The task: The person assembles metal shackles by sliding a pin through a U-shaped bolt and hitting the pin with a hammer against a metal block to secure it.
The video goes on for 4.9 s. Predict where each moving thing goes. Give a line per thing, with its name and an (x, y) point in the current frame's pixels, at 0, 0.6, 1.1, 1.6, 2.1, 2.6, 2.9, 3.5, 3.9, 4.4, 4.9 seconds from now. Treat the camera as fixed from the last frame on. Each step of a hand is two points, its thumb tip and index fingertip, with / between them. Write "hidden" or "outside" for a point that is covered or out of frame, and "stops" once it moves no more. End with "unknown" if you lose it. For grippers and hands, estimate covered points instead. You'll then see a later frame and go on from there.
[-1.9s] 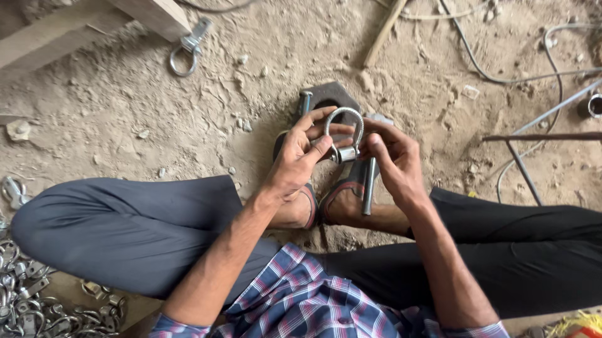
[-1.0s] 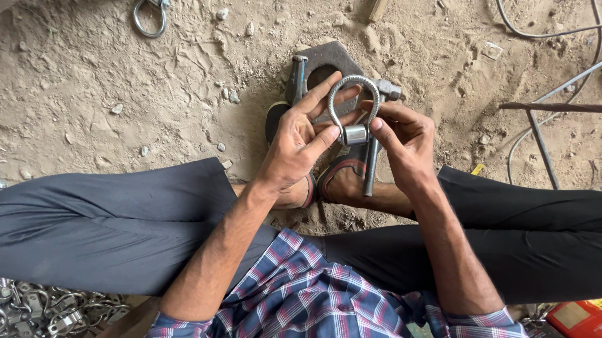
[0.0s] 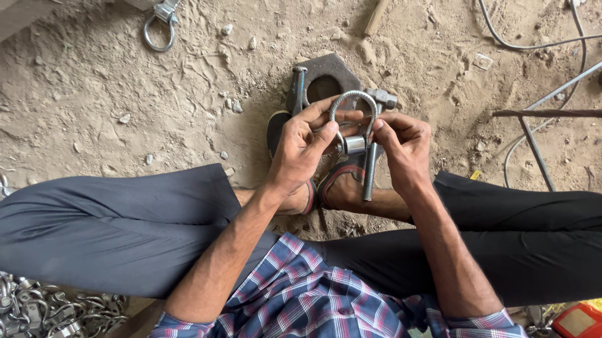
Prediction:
silver U-shaped shackle with pin and bracket: (354, 124) (351, 136) (345, 153) (358, 139) (339, 108) (344, 106) (364, 125) (355, 125) (341, 130) (349, 140) (343, 133)
left hand: (335, 123)/(346, 98) (338, 123)/(346, 125) (348, 133)/(342, 143) (345, 138)/(355, 123) (348, 137)/(335, 95) (349, 136)/(341, 98) (350, 141)/(356, 107) (344, 124)/(357, 109) (330, 115)/(356, 117) (335, 124)/(356, 141) (331, 120)/(338, 118)
right hand: (376, 123)/(368, 123) (370, 123)/(363, 139) (355, 134)/(362, 151) (377, 117)/(363, 126) (392, 119)/(377, 98) (383, 114)/(373, 96) (382, 116)/(373, 101) (397, 136)/(363, 116) (361, 172)/(355, 113) (366, 132)/(363, 119) (367, 142)/(369, 111)

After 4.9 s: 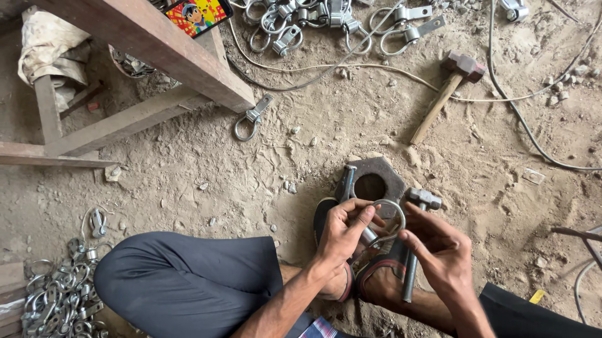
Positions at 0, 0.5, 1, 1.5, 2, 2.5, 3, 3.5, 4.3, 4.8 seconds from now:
silver U-shaped shackle with pin and bracket: (383, 224) (393, 239) (400, 247) (396, 246) (382, 226) (391, 232) (398, 247) (401, 248) (392, 241) (378, 223)
left hand: (372, 211)/(380, 209) (375, 220)/(399, 229) (383, 226)/(403, 266) (375, 229)/(412, 246) (347, 205)/(403, 218) (361, 211)/(411, 223) (377, 230)/(409, 239) (378, 236)/(407, 253) (363, 225)/(410, 233) (343, 202)/(400, 210)
right hand: (404, 237)/(409, 209) (386, 249)/(395, 211) (388, 246)/(413, 201) (415, 230)/(425, 195) (390, 245)/(411, 195) (409, 225)/(424, 191) (387, 245)/(410, 195) (384, 252)/(414, 191) (407, 227)/(413, 198) (387, 240)/(399, 198)

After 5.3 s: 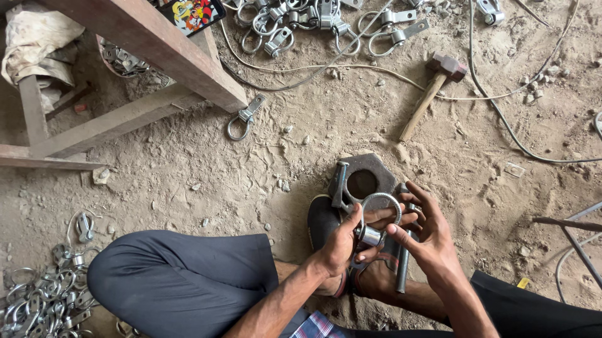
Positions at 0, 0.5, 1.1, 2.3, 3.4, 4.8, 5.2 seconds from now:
silver U-shaped shackle with pin and bracket: (377, 221) (388, 237) (394, 251) (391, 239) (379, 223) (379, 225) (387, 222)
left hand: (354, 202)/(398, 210) (373, 218)/(409, 235) (378, 229)/(398, 249) (372, 223)/(400, 229) (360, 206)/(397, 215) (369, 207)/(388, 227) (373, 213)/(391, 206)
right hand: (387, 233)/(410, 185) (409, 220)/(420, 184) (390, 236)/(400, 196) (401, 222)/(413, 190) (389, 237)/(406, 192) (398, 224)/(397, 213) (408, 210)/(405, 203)

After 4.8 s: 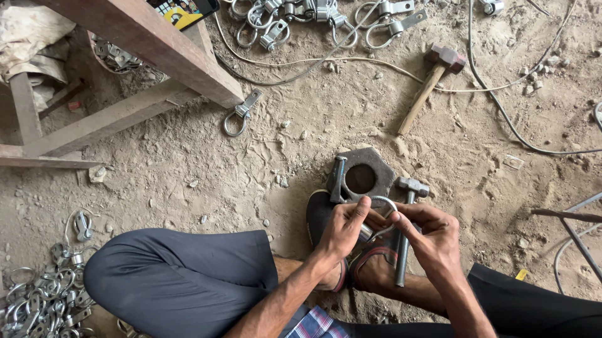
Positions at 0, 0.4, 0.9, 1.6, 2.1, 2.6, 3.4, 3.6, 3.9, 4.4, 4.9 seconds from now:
silver U-shaped shackle with pin and bracket: (376, 220) (384, 216) (383, 217) (379, 206) (385, 210) (384, 207) (371, 210) (368, 211) (362, 211) (372, 219) (378, 210)
left hand: (366, 201)/(384, 222) (370, 207)/(388, 200) (365, 204)/(391, 209) (359, 197)/(384, 193) (362, 204)/(390, 195) (367, 202)/(387, 190) (360, 194)/(380, 207) (360, 197)/(376, 214) (376, 203)/(365, 220) (364, 199)/(378, 195) (361, 201)/(381, 206)
right hand: (395, 218)/(394, 207) (405, 204)/(402, 197) (411, 202)/(401, 194) (390, 216)/(394, 185) (408, 205)/(403, 197) (407, 203)/(403, 195) (391, 215)/(391, 204) (386, 219)/(386, 208) (382, 222)/(383, 213) (385, 222)/(381, 208) (390, 220)/(390, 199)

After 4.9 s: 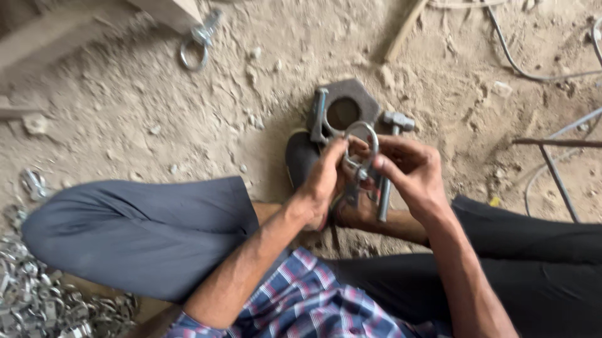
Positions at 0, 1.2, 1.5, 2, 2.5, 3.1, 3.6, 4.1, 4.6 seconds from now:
silver U-shaped shackle with pin and bracket: (359, 153) (380, 176) (378, 168) (372, 162) (369, 155) (365, 148) (363, 146) stops
left hand: (341, 144)/(362, 149) (385, 203)/(383, 148) (377, 195)/(377, 142) (376, 187)/(369, 133) (375, 180)/(366, 125) (375, 173)/(362, 131) (382, 172)/(362, 127) stops
right hand: (373, 163)/(373, 140) (380, 161)/(386, 160) (376, 161)/(384, 152) (393, 148)/(389, 146) (405, 138)/(388, 153) (385, 147)/(379, 154) (375, 156)/(376, 163) (384, 151)/(376, 156) (389, 145)/(376, 150)

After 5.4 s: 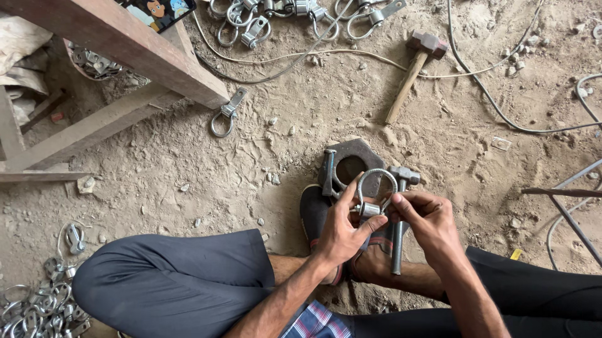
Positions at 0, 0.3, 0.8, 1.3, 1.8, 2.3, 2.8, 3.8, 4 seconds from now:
silver U-shaped shackle with pin and bracket: (375, 194) (378, 197) (380, 198) (385, 202) (387, 209) (390, 214) (387, 216) stops
left hand: (387, 220)/(364, 173) (388, 223)/(365, 173) (390, 225)/(367, 174) (392, 232)/(373, 177) (392, 237)/(381, 184) (394, 239)/(384, 200) (390, 239)/(383, 216) (389, 239)/(383, 217) (390, 243)/(384, 224)
right hand: (395, 202)/(392, 200) (393, 202)/(392, 206) (403, 196)/(398, 196) (412, 192)/(406, 192) (406, 197)/(407, 196) (412, 188)/(405, 197) (398, 192)/(394, 201) (387, 207)/(386, 202) (390, 208)/(391, 208)

